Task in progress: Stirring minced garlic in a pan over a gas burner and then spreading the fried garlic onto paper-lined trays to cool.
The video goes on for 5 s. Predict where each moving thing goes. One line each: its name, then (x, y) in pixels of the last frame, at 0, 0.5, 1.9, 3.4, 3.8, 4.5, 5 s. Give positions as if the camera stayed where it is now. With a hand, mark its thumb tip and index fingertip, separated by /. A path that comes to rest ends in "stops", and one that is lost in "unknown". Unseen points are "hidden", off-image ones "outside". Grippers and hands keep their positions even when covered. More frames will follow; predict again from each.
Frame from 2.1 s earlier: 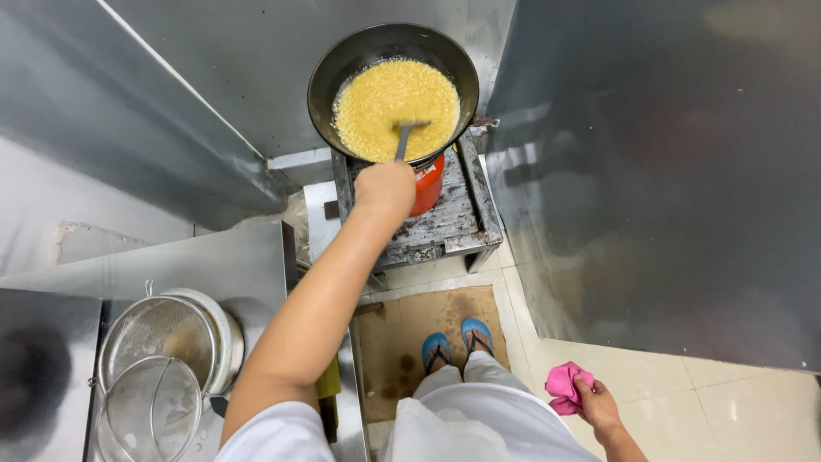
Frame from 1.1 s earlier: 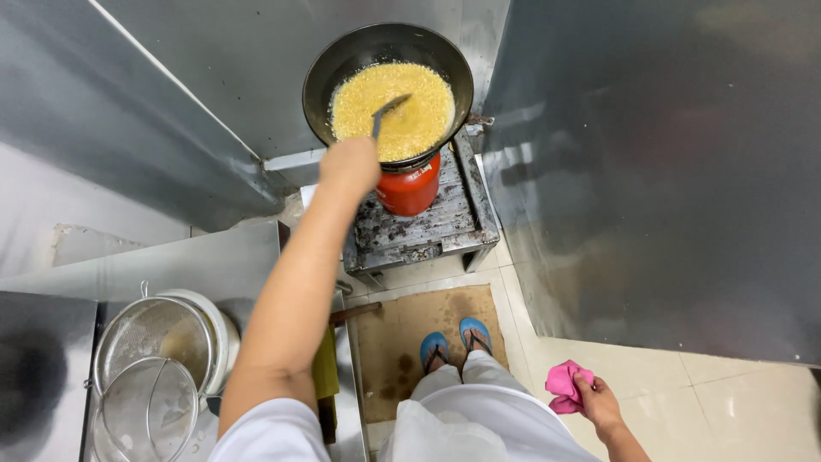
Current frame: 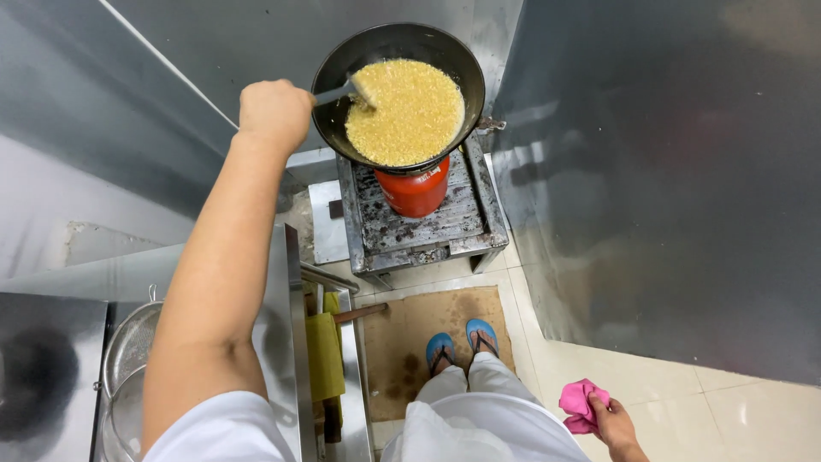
gray slotted spatula: (341, 92) (347, 152) (401, 152) (402, 125) (402, 116) (407, 139) (358, 142)
pink cloth: (581, 404) (582, 388) (582, 387) (495, 135) (485, 140) stops
left hand: (279, 116)/(303, 118) (291, 161)/(314, 162) (388, 203)/(397, 207) (389, 177)/(390, 171) (401, 177)/(400, 171) (410, 196)/(407, 198) (307, 179)/(308, 191)
right hand: (590, 390)/(594, 399) (591, 374)/(597, 383) (591, 373)/(593, 381) (504, 119)/(506, 123) (488, 119)/(492, 124) stops

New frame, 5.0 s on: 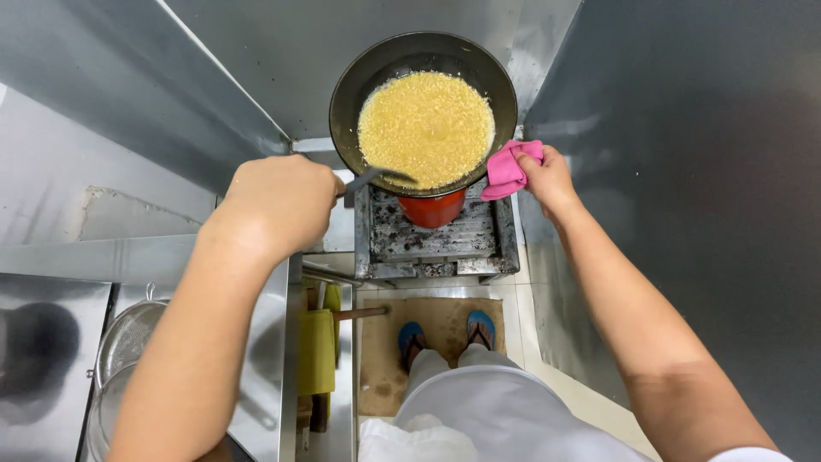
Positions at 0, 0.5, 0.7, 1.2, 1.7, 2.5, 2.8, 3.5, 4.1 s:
gray slotted spatula: (368, 175) (379, 148) (393, 134) (416, 118) (424, 159) (410, 178) (442, 148) (355, 94) (436, 98)
left hand: (308, 210)/(308, 222) (336, 196)/(348, 188) (353, 180)/(369, 165) (387, 173)/(398, 155) (380, 213)/(390, 203) (368, 213)/(373, 207) (411, 206)/(415, 200) (340, 136)/(341, 130) (401, 142)/(409, 133)

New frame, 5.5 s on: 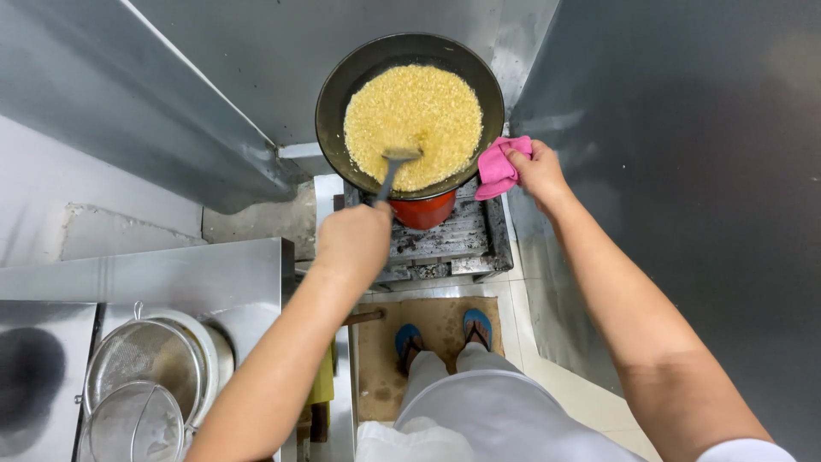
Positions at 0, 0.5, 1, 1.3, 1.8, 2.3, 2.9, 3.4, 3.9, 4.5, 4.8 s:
gray slotted spatula: (391, 171) (411, 170) (420, 155) (398, 176) (410, 174) (420, 151) (383, 153) (394, 174) (410, 173) (338, 182) (341, 135)
left hand: (373, 229)/(377, 221) (396, 225)/(397, 221) (399, 217)/(404, 204) (392, 233)/(395, 231) (401, 236)/(405, 223) (402, 216)/(407, 198) (384, 217)/(384, 202) (395, 244)/(396, 223) (404, 238)/(410, 214) (281, 210)/(280, 223) (283, 172)/(284, 185)

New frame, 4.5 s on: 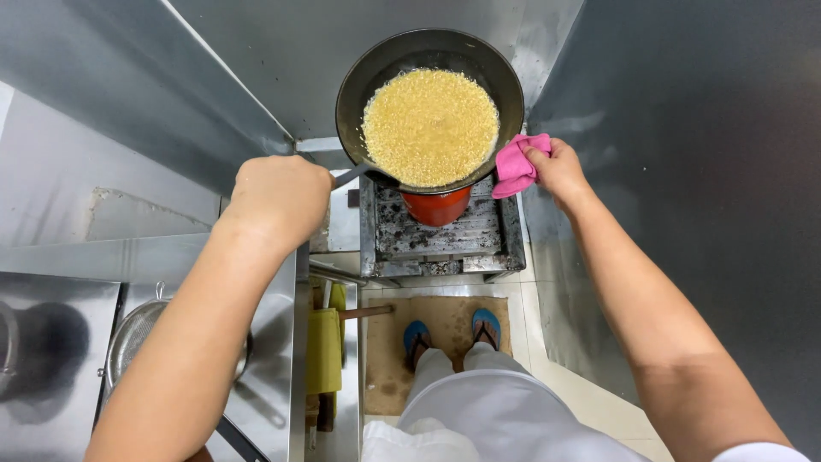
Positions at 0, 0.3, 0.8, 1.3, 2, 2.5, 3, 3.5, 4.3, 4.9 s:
gray slotted spatula: (359, 171) (364, 124) (368, 103) (384, 178) (413, 138) (402, 145) (402, 163) (420, 172) (411, 163) (351, 111)
left hand: (302, 195)/(300, 208) (306, 158)/(306, 172) (307, 125)/(327, 121) (339, 204)/(348, 201) (394, 198)/(397, 181) (391, 211)/(395, 192) (400, 224)/(399, 209) (412, 236)/(416, 215) (408, 227)/(409, 204) (330, 149)/(332, 142)

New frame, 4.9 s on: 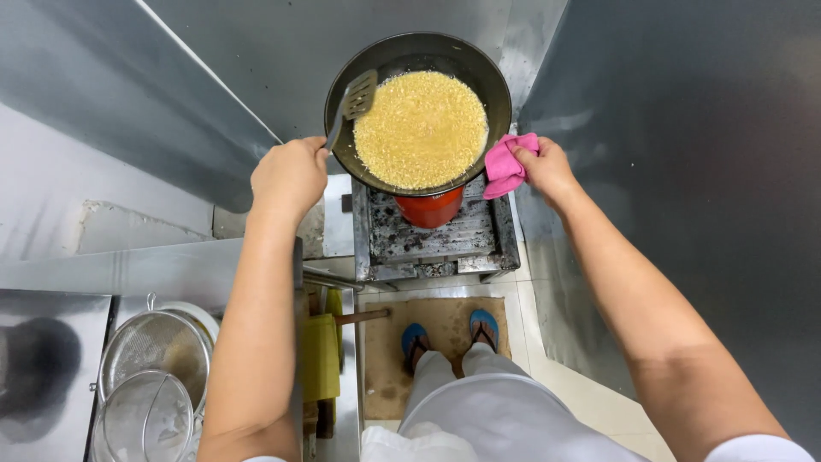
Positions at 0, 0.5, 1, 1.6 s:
gray slotted spatula: (341, 114) (385, 164) (405, 159) (404, 143)
left hand: (321, 153)/(323, 145) (348, 192)/(356, 186) (356, 201)/(367, 193) (365, 210)/(372, 191)

